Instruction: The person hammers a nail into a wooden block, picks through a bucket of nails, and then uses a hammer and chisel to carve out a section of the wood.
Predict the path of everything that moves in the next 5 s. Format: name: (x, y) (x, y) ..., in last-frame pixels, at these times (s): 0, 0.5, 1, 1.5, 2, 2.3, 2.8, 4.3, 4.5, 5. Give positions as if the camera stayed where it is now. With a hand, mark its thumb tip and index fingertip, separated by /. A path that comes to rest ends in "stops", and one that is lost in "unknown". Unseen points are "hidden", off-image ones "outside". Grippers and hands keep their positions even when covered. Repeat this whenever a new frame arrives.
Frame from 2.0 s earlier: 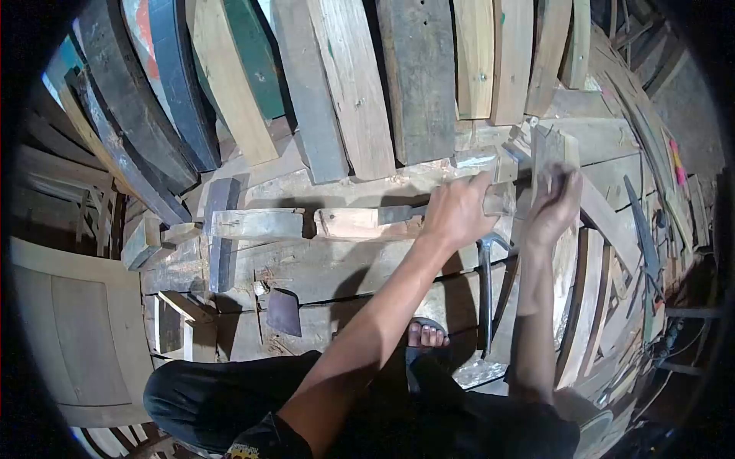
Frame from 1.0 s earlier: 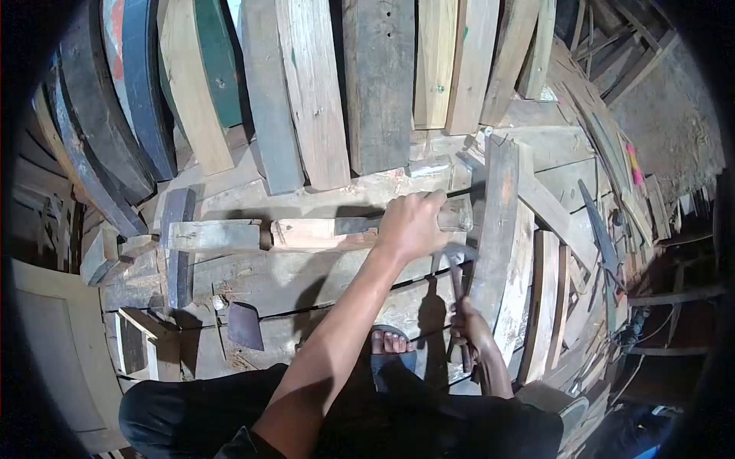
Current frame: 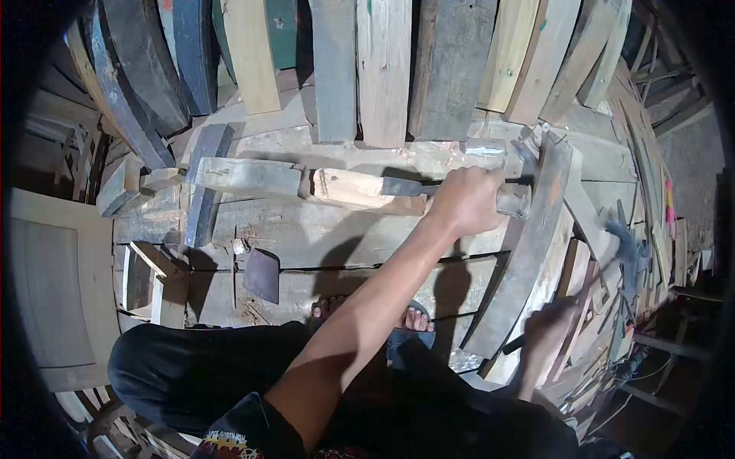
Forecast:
claw hammer: (595, 279) (615, 297) (630, 309) (620, 290) (641, 289) (549, 253) (545, 258) (636, 322) (588, 308) (589, 313)
left hand: (494, 209)/(493, 187) (489, 212)/(487, 190) (492, 210)/(484, 193) (494, 202)/(485, 184) (494, 198)/(496, 175) (495, 204)/(490, 184) (493, 202)/(488, 184) (482, 212)/(478, 196) (477, 212)/(476, 197) (472, 216)/(470, 204)
right hand: (574, 302)/(552, 302) (600, 314)/(578, 309) (619, 324)/(599, 318) (606, 312)/(585, 309) (624, 310)/(598, 313) (533, 287)/(517, 299) (543, 286)/(521, 297) (623, 331)/(606, 327) (580, 308)/(558, 307) (575, 302)/(557, 306)

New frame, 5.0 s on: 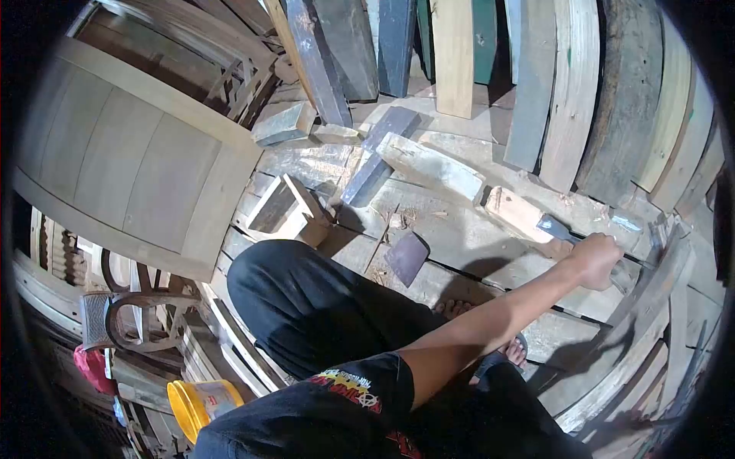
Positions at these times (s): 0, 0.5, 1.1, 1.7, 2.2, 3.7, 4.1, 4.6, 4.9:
claw hammer: (648, 400) (645, 407) (636, 368) (646, 367) (630, 346) (656, 367) (631, 357) (638, 352) (636, 353)
wooden-handled chisel: (589, 252) (585, 254) (585, 254) (586, 248) (581, 248) (582, 247) (597, 272) stops
left hand: (604, 276)/(606, 265) (601, 275)/(603, 267) (602, 281)/(603, 264) (608, 274)/(607, 259) (598, 272)/(599, 260) (609, 268)/(611, 252) (615, 302)/(625, 280) (607, 297)/(619, 271) (610, 299)/(617, 277)
right hand: (641, 391)/(626, 390) (634, 401)/(617, 402) (618, 388)/(600, 391) (629, 388)/(611, 387) (614, 370)/(595, 379) (642, 386)/(622, 389) (618, 378)/(599, 382) (623, 377)/(603, 378) (624, 381)/(604, 380)

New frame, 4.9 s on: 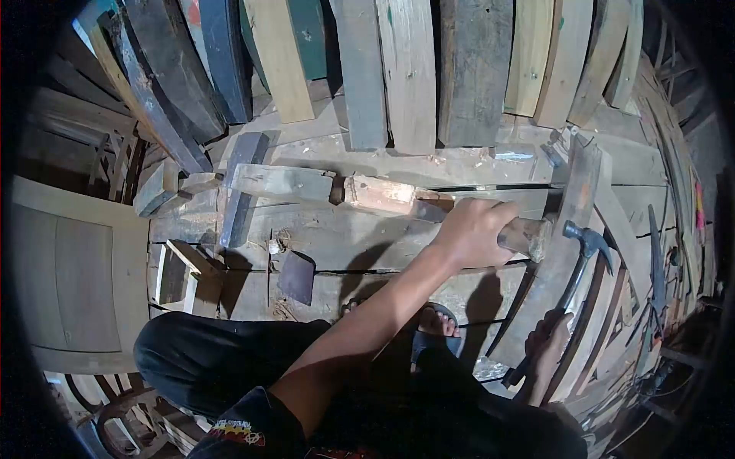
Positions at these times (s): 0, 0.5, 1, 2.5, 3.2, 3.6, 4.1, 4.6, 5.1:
claw hammer: (574, 280) (561, 293) (587, 309) (635, 339) (622, 303) (599, 313) (596, 308) (614, 296) (587, 300)
wooden-handled chisel: (478, 225) (480, 227) (482, 224) (467, 226) (510, 251) (485, 206) (483, 201) (489, 202) (482, 199)
left hand: (510, 247)/(509, 222) (508, 245)/(510, 220) (509, 243)/(511, 221) (495, 242)/(490, 228) (541, 278)/(543, 254) (523, 223)/(517, 203) (519, 222)/(516, 202) (522, 215)/(520, 195) (513, 213)/(509, 196)
right hand: (573, 312)/(549, 319) (546, 331)/(530, 339) (564, 335)/(543, 337) (621, 356)/(597, 354) (605, 337)/(581, 340) (588, 341)/(567, 352) (585, 338)/(563, 347) (602, 329)/(577, 338) (579, 333)/(558, 344)

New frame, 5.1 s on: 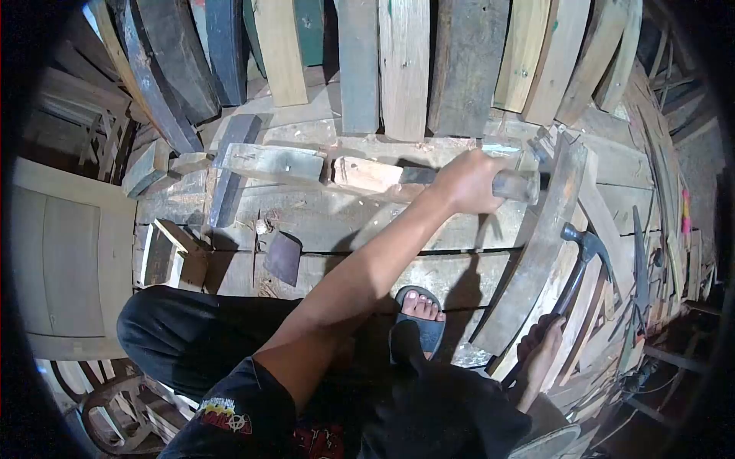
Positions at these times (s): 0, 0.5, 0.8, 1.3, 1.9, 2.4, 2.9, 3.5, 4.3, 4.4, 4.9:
claw hammer: (571, 285) (633, 288) (600, 273) (597, 281) (600, 283) (637, 337) (620, 309) (596, 276) (620, 298) (582, 274) (622, 300)
wooden-handled chisel: (469, 181) (469, 184) (469, 176) (470, 185) (470, 185) (468, 188) (466, 186) (462, 182) (456, 182) stops
left hand: (499, 195)/(494, 180) (500, 198)/(498, 179) (499, 187)/(497, 171) (497, 200)/(496, 182) (498, 199)/(495, 185) (494, 203)/(493, 188) (497, 210)/(486, 185) (501, 221)/(483, 181) (497, 221)/(480, 182) (498, 223)/(482, 182) (497, 218)/(476, 183)
right hand: (563, 316)/(542, 328) (619, 317)/(595, 313) (591, 313)/(571, 309) (570, 298)/(548, 303) (578, 299)/(556, 299) (633, 347)/(614, 328) (608, 326)/(594, 322) (585, 304)/(565, 314) (608, 313)/(587, 306) (564, 288)/(541, 295) (610, 313)/(589, 310)

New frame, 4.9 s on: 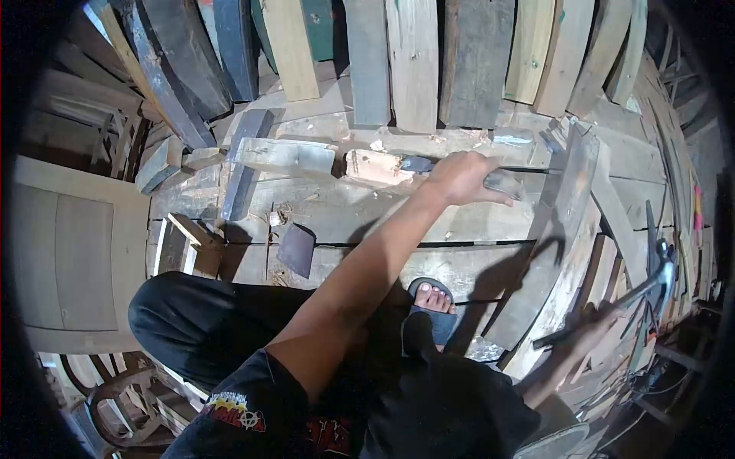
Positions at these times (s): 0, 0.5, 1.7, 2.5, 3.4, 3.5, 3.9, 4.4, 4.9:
claw hammer: (634, 294) (601, 264) (517, 239) (439, 173) (433, 129) (436, 138) (462, 173) (465, 180) (470, 174)
wooden-handled chisel: (462, 173) (448, 167) (324, 169) (356, 180) (326, 152) (325, 147) (324, 134) (305, 193) (300, 166)
notched wooden block: (345, 162) (345, 162) (345, 162) (331, 153) (345, 136) (345, 137) (356, 147) (337, 175) (340, 170)
left hand: (508, 208)/(488, 173) (487, 196)/(466, 167) (324, 183)/(340, 171) (378, 188)/(379, 164) (342, 156)/(331, 141) (340, 156)/(328, 139) (335, 147)/(348, 121) (317, 198)/(310, 172) (314, 179)/(317, 143)
right hand: (622, 307)/(602, 304) (591, 286)/(570, 294) (512, 255)/(502, 275) (416, 215)/(448, 209) (417, 170)/(446, 159) (421, 176)/(447, 174) (443, 197)/(463, 206) (452, 202)/(459, 216) (439, 194)/(452, 204)

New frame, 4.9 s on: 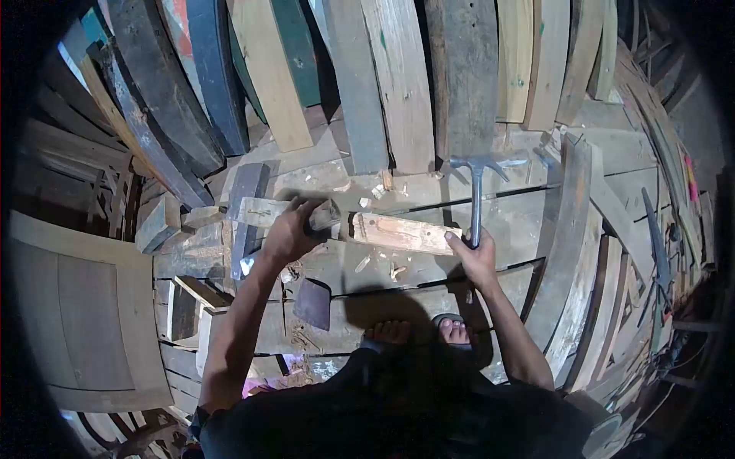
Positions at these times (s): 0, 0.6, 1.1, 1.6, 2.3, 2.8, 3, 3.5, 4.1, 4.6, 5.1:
claw hammer: (477, 209) (479, 198) (507, 206) (524, 213) (631, 288) (642, 282) (584, 273) (565, 278) (619, 284) (571, 274) (558, 278)
wooden-handled chisel: (308, 225) (326, 213) (492, 231) (481, 230) (482, 227) (472, 220) (477, 225) (474, 223) (480, 228) (478, 227) (473, 229)
left hand: (324, 236)/(322, 199) (337, 225)/(332, 190) (522, 251)/(527, 214) (509, 246)/(506, 222) (508, 236)/(508, 217) (493, 230)/(484, 215) (488, 234)/(485, 216) (489, 234)/(480, 218) (515, 246)/(515, 226) (511, 238)/(505, 220) (509, 240)/(508, 226)
right hand: (450, 234)/(462, 241) (479, 216)/(483, 231) (504, 255)/(502, 245) (518, 248)/(514, 253) (604, 308)/(586, 312) (624, 307)/(604, 316) (570, 306)/(556, 316) (555, 308)/(544, 321) (601, 317)/(586, 332) (561, 304)/(550, 321) (550, 309)/(538, 321)

